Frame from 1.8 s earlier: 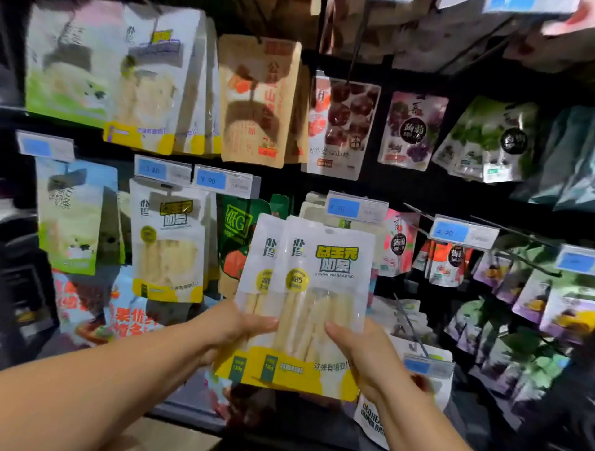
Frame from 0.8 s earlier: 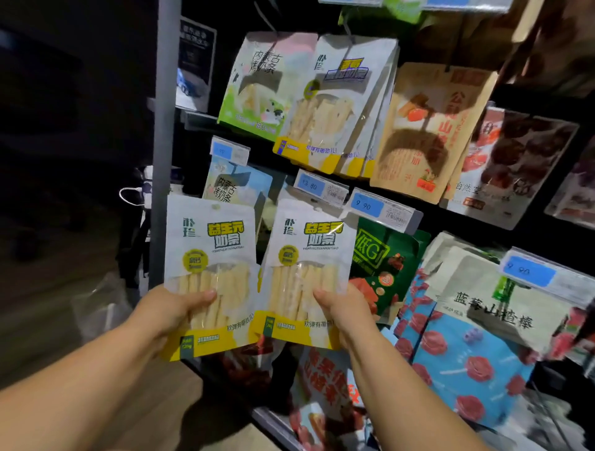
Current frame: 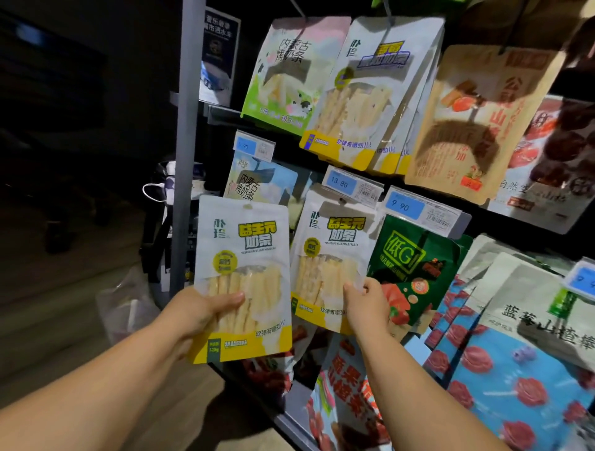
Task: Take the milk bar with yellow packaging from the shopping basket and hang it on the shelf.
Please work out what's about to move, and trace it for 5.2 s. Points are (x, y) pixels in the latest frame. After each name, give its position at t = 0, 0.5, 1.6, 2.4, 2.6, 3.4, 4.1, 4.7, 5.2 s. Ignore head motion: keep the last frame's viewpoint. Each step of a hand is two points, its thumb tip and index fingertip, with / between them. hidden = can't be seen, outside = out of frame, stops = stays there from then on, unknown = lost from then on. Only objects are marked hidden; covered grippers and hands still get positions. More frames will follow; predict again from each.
white and yellow milk bar pouch: (332, 262) (348, 238) hidden hidden hidden hidden hidden hidden hidden
white and yellow milk bar pouch: (244, 279) (301, 281) (325, 261) (327, 256) (327, 256) hidden hidden hidden hidden
left hand: (248, 298)/(245, 290) (293, 305)/(295, 295) (309, 272)/(290, 262) (365, 296)/(337, 284) (447, 349)/(427, 334) unknown
right hand: (349, 281)/(353, 281) (307, 282)/(311, 281) (327, 269)/(332, 264) (386, 300)/(391, 325) (471, 344)/(483, 371) unknown

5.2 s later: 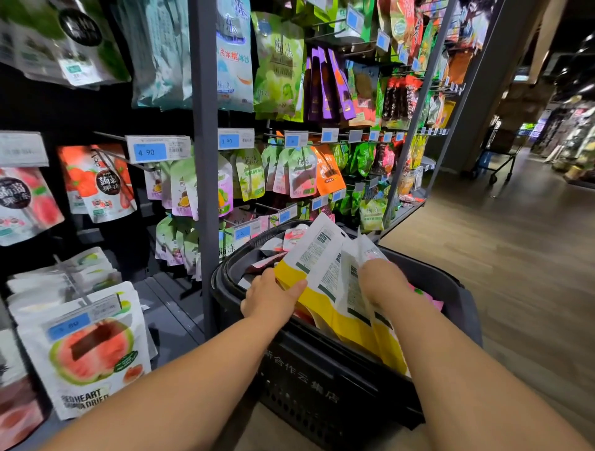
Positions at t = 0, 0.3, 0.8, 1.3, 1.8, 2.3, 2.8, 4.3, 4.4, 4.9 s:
white and yellow milk bar pouch: (381, 302) (373, 232) (327, 234) (300, 253) (280, 268) (281, 269) (279, 269) outside outside outside
white and yellow milk bar pouch: (351, 298) (351, 298) (351, 298) (351, 298) (368, 302) (366, 305) (369, 298) outside outside outside
left hand: (303, 276)/(278, 278) (305, 280)/(280, 280) (285, 249)/(288, 266) (297, 288)/(291, 273) (281, 296)/(274, 285) (282, 296)/(274, 285) (282, 295)/(274, 284) outside outside outside
right hand: (366, 279)/(366, 284) (384, 208)/(369, 212) (358, 213)/(343, 216) (339, 226)/(326, 234) (325, 284)/(365, 287) (344, 286)/(347, 284) (364, 273)/(359, 271) (46, 303)/(51, 266) outside outside

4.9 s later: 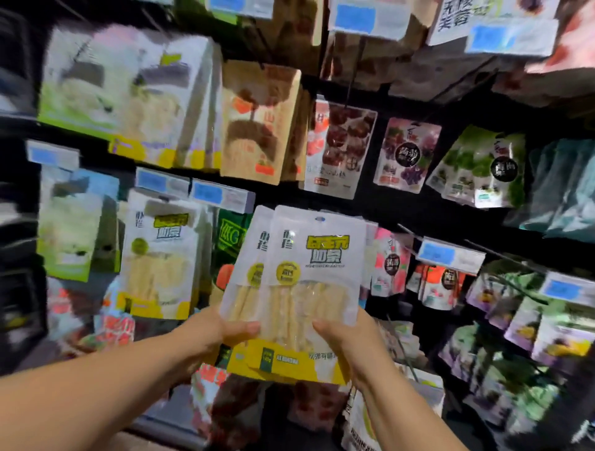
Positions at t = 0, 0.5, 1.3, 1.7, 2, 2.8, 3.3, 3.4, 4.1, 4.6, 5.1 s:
white and yellow milk bar pouch: (249, 288) (173, 291) (89, 276) (78, 275) (76, 274) (94, 275) (138, 286) (145, 286) (187, 269) (192, 268) (194, 265)
white and yellow milk bar pouch: (310, 296) (252, 294) (166, 279) (153, 262) (153, 259) (160, 255) (170, 243) (170, 243) hidden hidden hidden
left hand: (270, 333)/(261, 315) (165, 321)/(164, 309) (72, 297)/(72, 294) (60, 294)/(58, 290) (55, 294)/(53, 289) (51, 297)/(56, 291) (67, 309)/(95, 298) (76, 309)/(104, 297) (139, 286)/(138, 277) (146, 261)/(119, 248) (155, 253)/(128, 226)
right hand: (310, 328)/(317, 304) (253, 325)/(261, 307) (178, 301)/(185, 284) (163, 286)/(172, 271) (162, 280)/(172, 267) (181, 278)/(198, 281) (96, 305)/(109, 298) (106, 304)/(117, 295) (162, 277)/(163, 273) (174, 272)/(192, 266) (171, 266)/(202, 252)

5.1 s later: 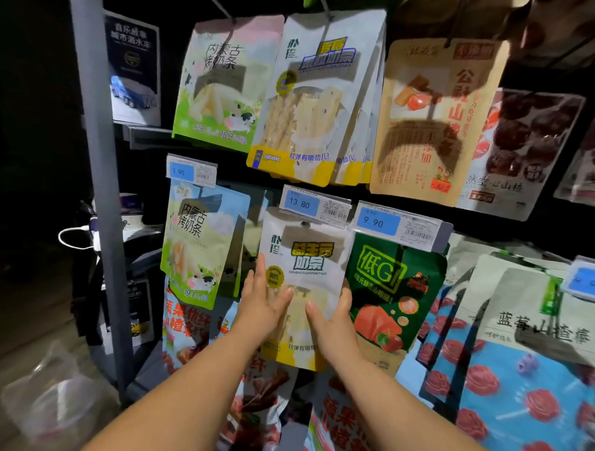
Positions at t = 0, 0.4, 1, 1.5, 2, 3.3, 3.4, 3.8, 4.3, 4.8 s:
left hand: (290, 286)/(259, 250) (297, 279)/(268, 248) (299, 279)/(272, 251) (361, 318)/(347, 319) outside unknown
right hand: (306, 303)/(335, 284) (319, 292)/(345, 276) (322, 291)/(345, 280) (385, 319)/(384, 307) outside unknown

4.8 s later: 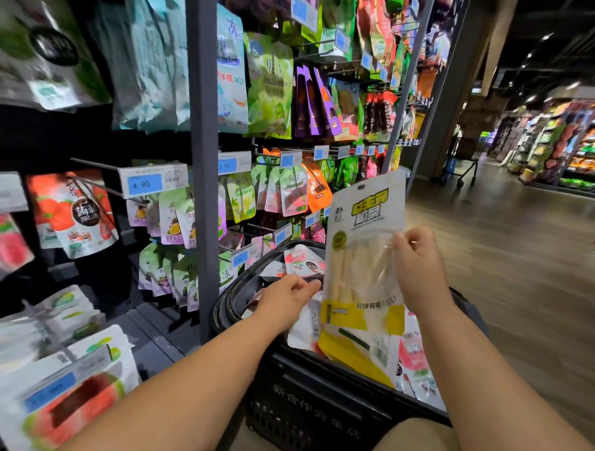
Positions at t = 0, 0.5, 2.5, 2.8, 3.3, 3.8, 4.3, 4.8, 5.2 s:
white and yellow milk bar pouch: (364, 253) (320, 272) (261, 296) (228, 295) (48, 347) outside hidden hidden hidden
white and yellow milk bar pouch: (361, 353) (361, 353) (365, 278) (306, 243) (122, 300) outside outside hidden hidden
left hand: (317, 279)/(305, 294) (308, 296)/(311, 289) (264, 316)/(251, 304) (235, 313)/(222, 304) (99, 354)/(95, 333) outside unknown
right hand: (397, 231)/(398, 240) (354, 247)/(356, 257) (380, 265)/(380, 261) (341, 243)/(350, 242) (189, 278)/(193, 285) outside outside unknown

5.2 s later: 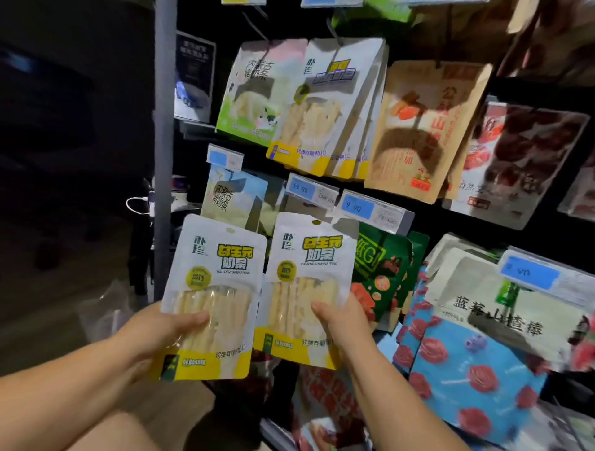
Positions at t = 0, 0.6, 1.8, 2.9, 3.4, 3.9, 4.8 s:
white and yellow milk bar pouch: (212, 298) (185, 297) (216, 296) (289, 264) (292, 258) (295, 257) (312, 269)
white and yellow milk bar pouch: (305, 290) (286, 273) (301, 248) hidden hidden hidden hidden
left hand: (208, 321)/(209, 313) (188, 320)/(189, 311) (218, 316)/(220, 307) (282, 275)/(270, 278) (277, 283)/(248, 281) (278, 286)/(253, 288) (510, 418)/(492, 416)
right hand: (312, 306)/(315, 287) (285, 290)/(298, 275) (274, 288)/(275, 302) (297, 283)/(306, 273) (301, 275)/(310, 270) (305, 283)/(312, 283) (542, 408)/(555, 428)

